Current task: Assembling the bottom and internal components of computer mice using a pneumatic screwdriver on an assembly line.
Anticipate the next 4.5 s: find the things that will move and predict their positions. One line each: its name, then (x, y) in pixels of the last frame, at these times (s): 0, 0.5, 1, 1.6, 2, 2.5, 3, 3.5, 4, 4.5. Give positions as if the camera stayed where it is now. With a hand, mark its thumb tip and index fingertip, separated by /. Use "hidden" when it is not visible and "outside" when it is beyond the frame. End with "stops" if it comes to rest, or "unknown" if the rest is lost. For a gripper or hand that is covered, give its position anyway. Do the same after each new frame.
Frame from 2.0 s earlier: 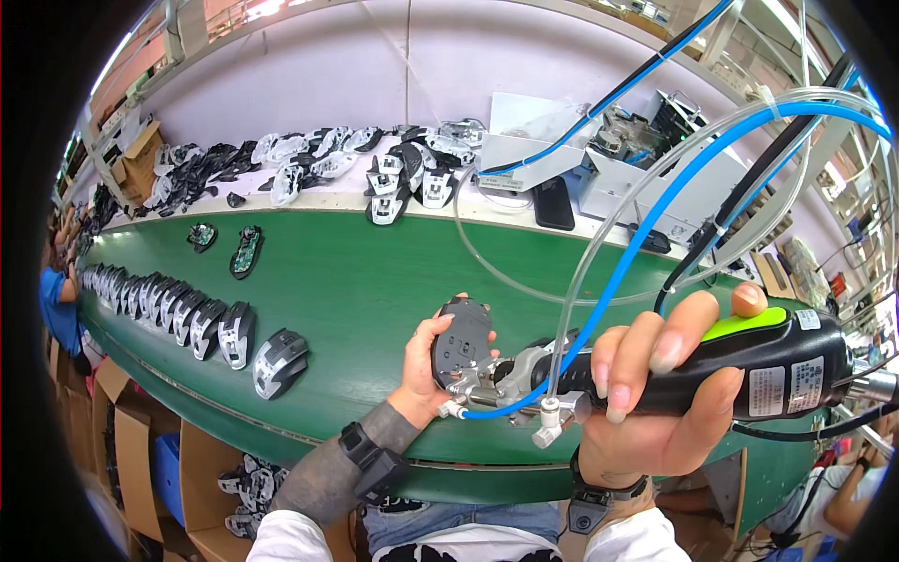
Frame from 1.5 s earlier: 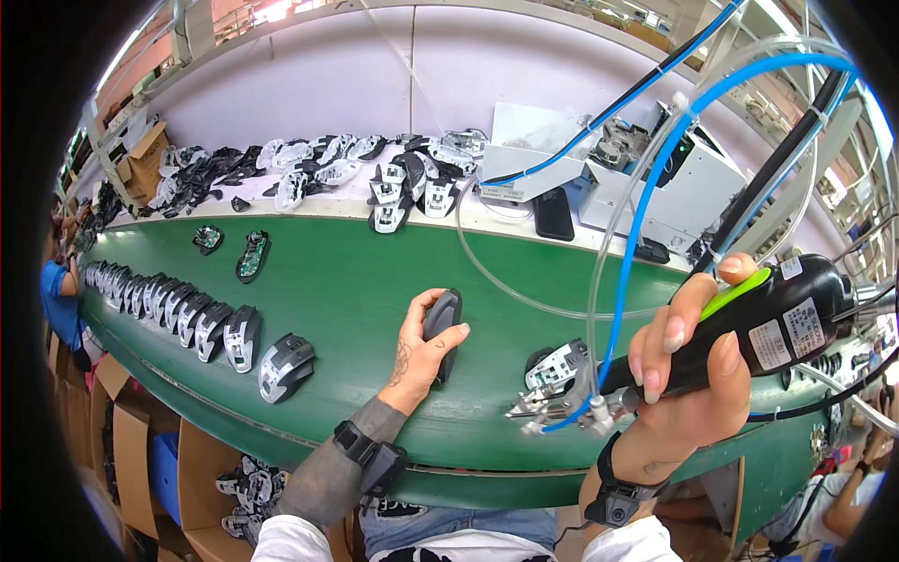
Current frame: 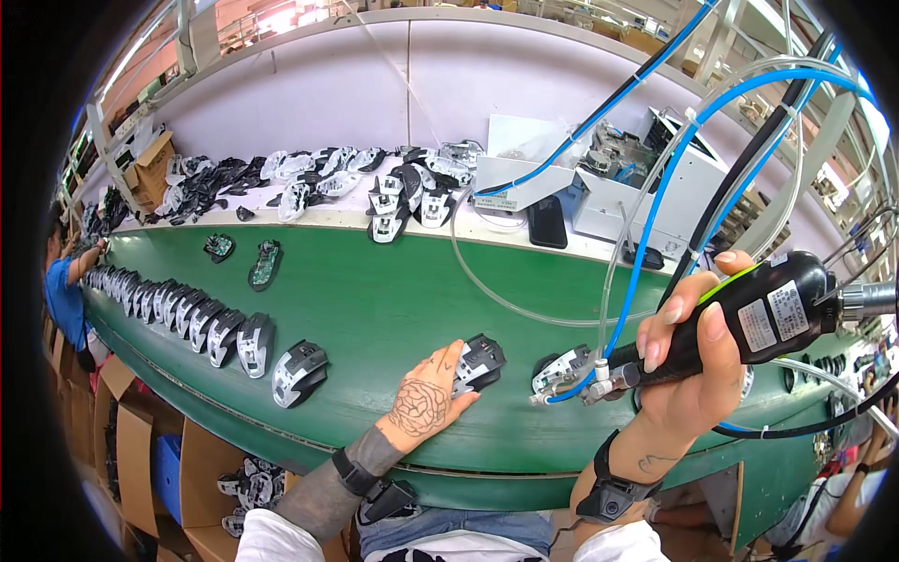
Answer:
black and green pneumatic screwdriver: (730, 323) (733, 321) (689, 329) (680, 341) (716, 358) (701, 369) (699, 389) (688, 374) (688, 377) (689, 396)
black and white assembled mouse: (478, 362) (510, 394) stops
black and white mouse top shell: (299, 374) (303, 370) (267, 269) (298, 270) hidden hidden hidden hidden hidden hidden
black mouse base with circuit board: (264, 264) (264, 264) (322, 297) (404, 337) (460, 362) (474, 379) (468, 388) (454, 378) (453, 382) (434, 357)
left hand: (476, 395)/(460, 341) (331, 385)/(306, 342) (284, 252)/(271, 238) (317, 269)/(305, 251) (463, 324)/(481, 318) (462, 353)/(491, 336) (462, 360)/(493, 340) (444, 345)/(471, 324) (444, 349)/(474, 324) (428, 326)/(446, 308)
right hand: (707, 313)/(723, 248) (705, 310)/(717, 243) (668, 324)/(687, 263) (663, 332)/(680, 271) (744, 347)/(755, 287) (732, 367)/(752, 295) (732, 392)/(752, 309) (720, 364)/(744, 299) (719, 373)/(744, 305) (722, 397)/(746, 313)

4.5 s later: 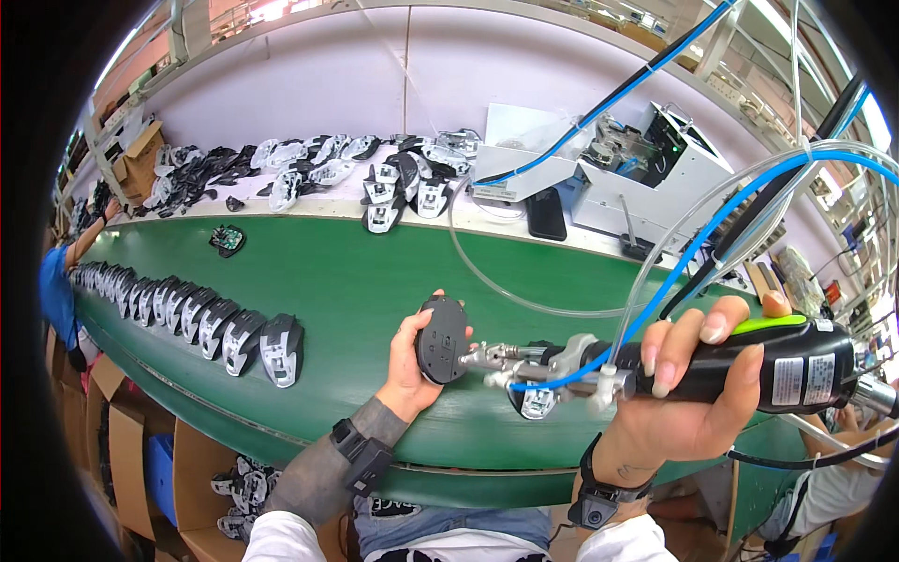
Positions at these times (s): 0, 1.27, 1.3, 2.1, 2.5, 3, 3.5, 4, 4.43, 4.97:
black and green pneumatic screwdriver: (723, 365) (677, 368) (676, 367) (723, 339) (750, 332) (763, 334) (733, 340) (728, 336) (732, 326) (740, 340)
black and white mouse top shell: hidden hidden hidden (435, 335) (458, 334) (479, 354) stops
black mouse base with circuit board: (442, 339) (448, 346) (447, 346) (440, 333) (460, 331) hidden hidden hidden hidden hidden
black and white mouse top shell: (281, 350) (281, 350) (281, 350) (281, 350) (281, 350) (281, 350) (303, 349) (244, 244) (312, 247) (362, 292)
black mouse base with circuit board: (228, 240) (228, 240) (228, 240) (228, 240) (228, 240) (228, 240) (228, 240) (282, 274) (331, 301) (367, 316)
left hand: (428, 314)/(446, 296) (431, 318)/(455, 301) (432, 318)/(456, 301) (450, 323)/(437, 290) (468, 348)/(456, 301) (414, 363)/(391, 305) (349, 357)/(346, 322) (258, 232)/(238, 232) (352, 272)/(346, 233) (374, 301)/(365, 263)
right hand: (762, 359)/(770, 280) (698, 378)/(709, 275) (698, 379)/(711, 275) (738, 344)/(735, 252) (751, 332)/(753, 246) (778, 317)/(781, 249) (762, 316)/(762, 255) (740, 315)/(745, 261) (734, 309)/(737, 251) (724, 327)/(735, 263)

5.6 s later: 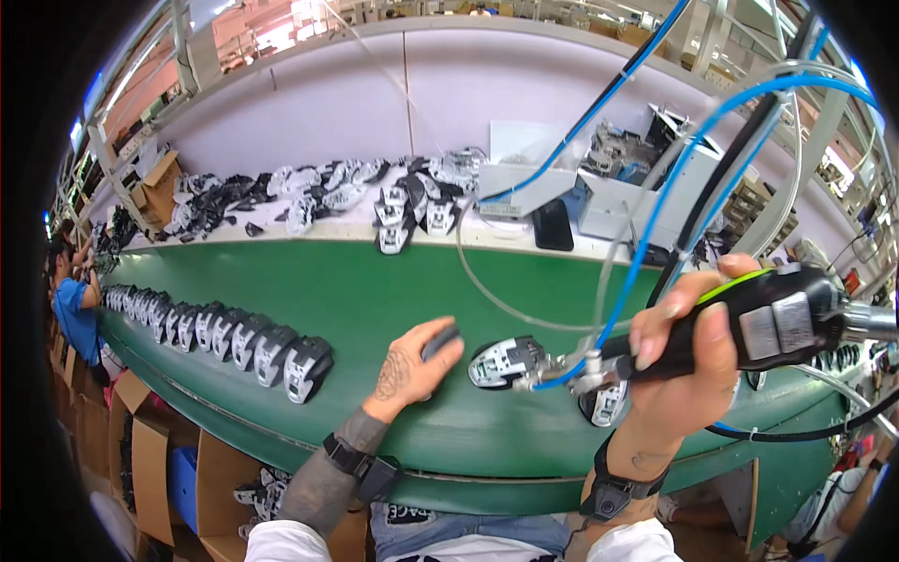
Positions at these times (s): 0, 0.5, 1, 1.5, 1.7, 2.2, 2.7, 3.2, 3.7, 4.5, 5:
black and green pneumatic screwdriver: (716, 327) (704, 342) (700, 344) (698, 341) (695, 341) (684, 349) (648, 368) (632, 378) (662, 382) (657, 360) (701, 346)
black and white mouse top shell: (438, 348) hidden hidden hidden hidden hidden hidden hidden hidden (425, 376) (436, 419)
black mouse base with circuit board: (441, 346) (458, 343) (451, 350) (443, 342) (438, 343) (426, 356) (382, 345) (368, 348) (385, 360) hidden hidden
left hand: (447, 345)/(448, 321) (457, 344)/(484, 329) (459, 348)/(482, 330) (443, 342)/(474, 325) (444, 344)/(475, 324) (451, 346)/(477, 325) (425, 335)/(439, 309) (421, 335)/(439, 314) (432, 339)/(447, 321) (486, 378)/(478, 335) (456, 393)/(437, 343)
right hand: (715, 314)/(725, 251) (749, 332)/(752, 258) (751, 335)/(750, 259) (736, 328)/(744, 260) (732, 326)/(741, 261) (722, 334)/(735, 259) (675, 371)/(692, 270) (656, 379)/(661, 274) (715, 391)/(717, 276) (673, 359)/(677, 273) (700, 333)/(705, 256)

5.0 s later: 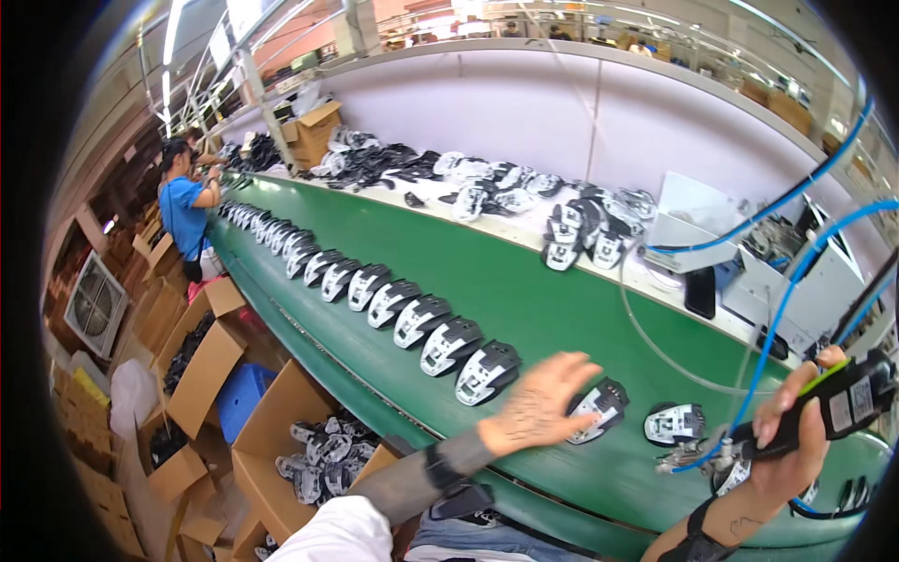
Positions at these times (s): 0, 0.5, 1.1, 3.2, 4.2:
black and green pneumatic screwdriver: (808, 414) (801, 429) (800, 426) (790, 440) (783, 425)
black and white mouse top shell: (487, 372) (501, 365) (451, 299) (358, 256) (341, 271)
row of black and white mouse shells: (344, 278) (354, 277) (327, 267) (281, 234) (280, 238)
left hand: (590, 414)/(591, 366) (510, 381)/(504, 343) (468, 329)/(451, 279) (373, 270)/(348, 236) (298, 348)/(267, 302)
right hand: (813, 401)/(825, 350) (814, 414)/(824, 362) (805, 420)/(821, 369) (788, 440)/(801, 375) (788, 422)/(801, 366)

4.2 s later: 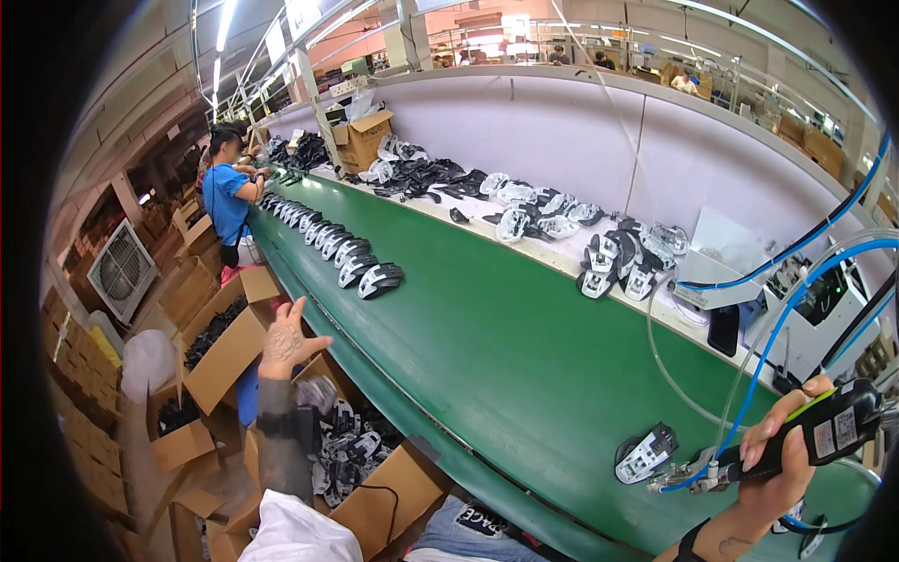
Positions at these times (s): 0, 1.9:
black and green pneumatic screwdriver: (794, 436) (771, 417)
right hand: (798, 427)/(811, 380) (745, 402)/(769, 372)

